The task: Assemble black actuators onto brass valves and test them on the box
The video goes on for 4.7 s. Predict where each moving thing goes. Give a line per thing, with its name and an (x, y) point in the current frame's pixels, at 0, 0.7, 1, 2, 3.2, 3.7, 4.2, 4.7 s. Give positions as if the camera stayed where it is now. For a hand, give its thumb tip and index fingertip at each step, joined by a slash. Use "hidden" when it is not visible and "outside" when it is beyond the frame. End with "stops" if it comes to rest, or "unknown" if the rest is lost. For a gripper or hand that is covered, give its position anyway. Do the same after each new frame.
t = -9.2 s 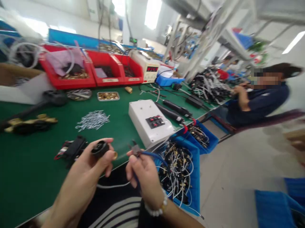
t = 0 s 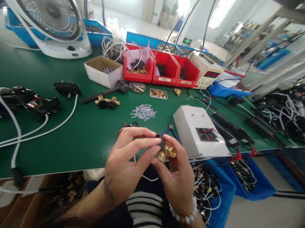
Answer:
brass valve with black collar: (164, 149) (192, 142) (189, 150) (153, 159) (163, 149) (175, 168) (145, 146) (144, 147)
black actuator with white cable: (130, 127) (130, 127) (130, 127) hidden (160, 130) (170, 143) (139, 131) (140, 133)
left hand: (154, 146)/(160, 141) (157, 149)/(161, 149) (137, 137)/(126, 123) unknown
right hand: (151, 157)/(164, 136) (180, 151)/(194, 135) (179, 157)/(191, 139) (160, 160)/(150, 147) (169, 147)/(161, 137) (200, 133)/(173, 126) (152, 120)/(152, 117) (151, 123)/(148, 124)

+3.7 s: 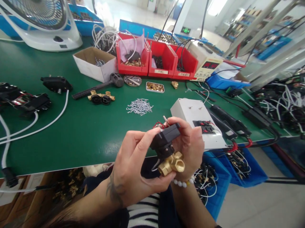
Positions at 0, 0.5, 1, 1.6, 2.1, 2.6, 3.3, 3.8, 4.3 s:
brass valve with black collar: (170, 161) (141, 141) (139, 142) (145, 139) (146, 141) (145, 143) (142, 141) stops
blue-handled cutting pliers: (166, 125) (166, 125) (166, 125) (166, 125) (166, 125) (166, 125) (166, 125) (166, 125) (237, 111)
black actuator with white cable: (165, 136) (135, 126) (135, 128) (141, 127) (140, 129) stops
small metal retaining clip: hidden hidden hidden (145, 126) (145, 130) (142, 134) (141, 130) stops
left hand: (168, 163)/(156, 128) (141, 145)/(131, 122) (141, 147)/(132, 121) (146, 143)/(138, 120) (148, 144)/(141, 120) (147, 145)/(140, 121) (143, 145)/(134, 121) stops
right hand: (195, 125)/(168, 119) (148, 114)/(147, 112) (148, 118)/(145, 119) (152, 120)/(146, 121) (149, 126)/(145, 130) (145, 129)/(143, 135) (152, 143)/(158, 125) (159, 160)/(166, 133) (194, 124)/(198, 114)

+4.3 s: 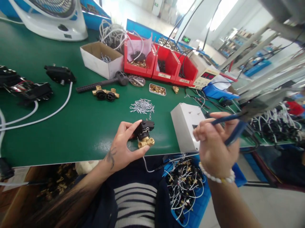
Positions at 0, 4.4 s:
blue-handled cutting pliers: (241, 118) (160, 131)
right hand: (199, 127)/(203, 119) (168, 132)/(163, 128)

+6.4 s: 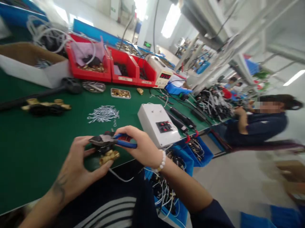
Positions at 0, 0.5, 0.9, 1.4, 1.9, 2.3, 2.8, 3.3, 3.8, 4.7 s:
brass valve with black collar: (109, 156) (106, 161) (108, 160) (108, 154) (107, 155) (107, 155) (109, 152) (113, 160) (104, 152) (103, 156)
blue-handled cutting pliers: (114, 141) (90, 159) (91, 174) (153, 130) (122, 143) (124, 145) (155, 132) (123, 153) (107, 162) (107, 166)
left hand: (107, 159)/(96, 140) (110, 159)/(102, 141) (110, 163)/(101, 144) (107, 159)/(99, 149) (107, 159)/(98, 150) (107, 159)/(98, 150) (108, 158)/(100, 151) (107, 159)/(103, 153) (106, 153)/(104, 148) (107, 158)/(103, 149)
right hand: (115, 143)/(112, 137) (109, 144)/(96, 143) (106, 151)/(101, 151) (141, 133)/(139, 128) (140, 137)/(132, 136) (137, 141)/(129, 141) (142, 134)/(136, 130) (134, 149)/(126, 148) (108, 163)/(104, 153) (108, 164)/(104, 156)

